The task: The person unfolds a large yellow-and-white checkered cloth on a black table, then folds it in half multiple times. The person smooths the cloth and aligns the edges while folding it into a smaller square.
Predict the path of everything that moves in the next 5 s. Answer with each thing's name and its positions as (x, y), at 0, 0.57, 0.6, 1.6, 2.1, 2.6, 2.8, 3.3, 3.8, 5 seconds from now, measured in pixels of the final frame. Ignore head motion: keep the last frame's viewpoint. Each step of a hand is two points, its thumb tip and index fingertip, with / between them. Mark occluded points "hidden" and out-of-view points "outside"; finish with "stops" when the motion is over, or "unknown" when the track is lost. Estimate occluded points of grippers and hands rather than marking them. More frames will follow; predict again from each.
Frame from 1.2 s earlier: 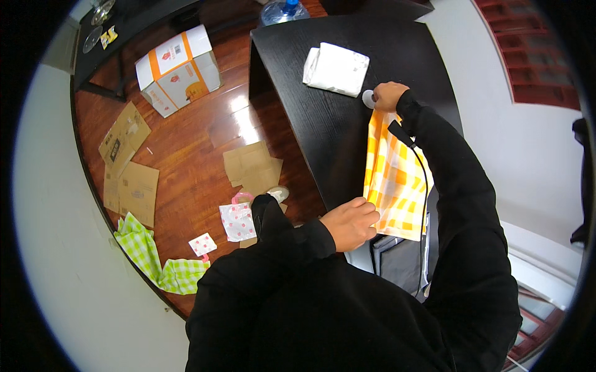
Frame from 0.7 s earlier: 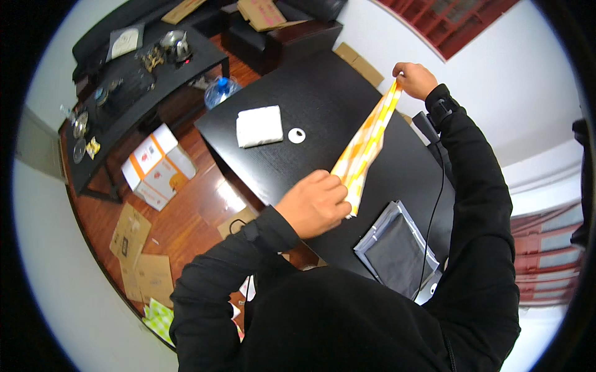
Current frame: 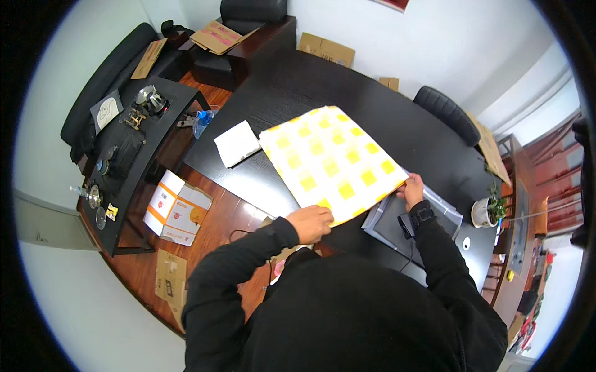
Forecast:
yellow-and-white checkered cloth: (332, 163) (332, 182) (333, 182) (341, 191) (332, 187) (335, 184) (339, 182) (319, 169) (312, 170) (313, 192)
left hand: (321, 235)/(323, 230) (355, 226)/(362, 214) (359, 212)/(364, 199) (324, 144)/(318, 127) (334, 188)/(333, 168) (332, 207)/(332, 187) (322, 214)/(321, 194) (321, 228)/(320, 213) (313, 212)/(309, 207) (296, 239)/(296, 228)
right hand: (407, 175)/(403, 174) (384, 204)/(380, 201) (384, 204)/(381, 201) (376, 208)/(373, 205) (376, 208)/(372, 205) (379, 210)/(374, 207) (386, 198)/(381, 195) (334, 152)/(332, 153) (340, 135)/(344, 128) (357, 167)/(363, 171)

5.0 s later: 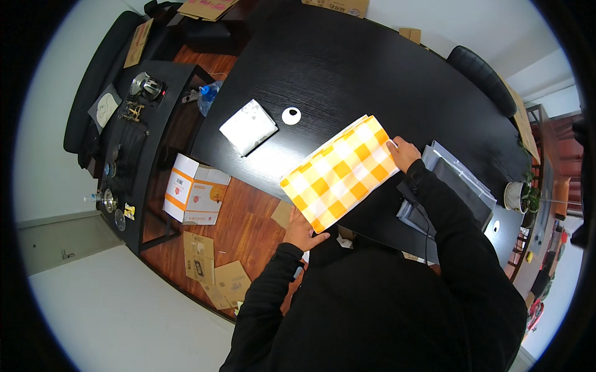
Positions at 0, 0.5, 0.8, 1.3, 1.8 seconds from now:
left hand: (325, 231)/(324, 219) (320, 227)/(318, 218) (318, 221)/(317, 214) (312, 222)/(300, 213) (343, 204)/(331, 178)
right hand: (390, 142)/(396, 146) (388, 140)/(394, 139) (379, 156)/(379, 137) (348, 172)/(351, 149) (345, 177)/(343, 155)

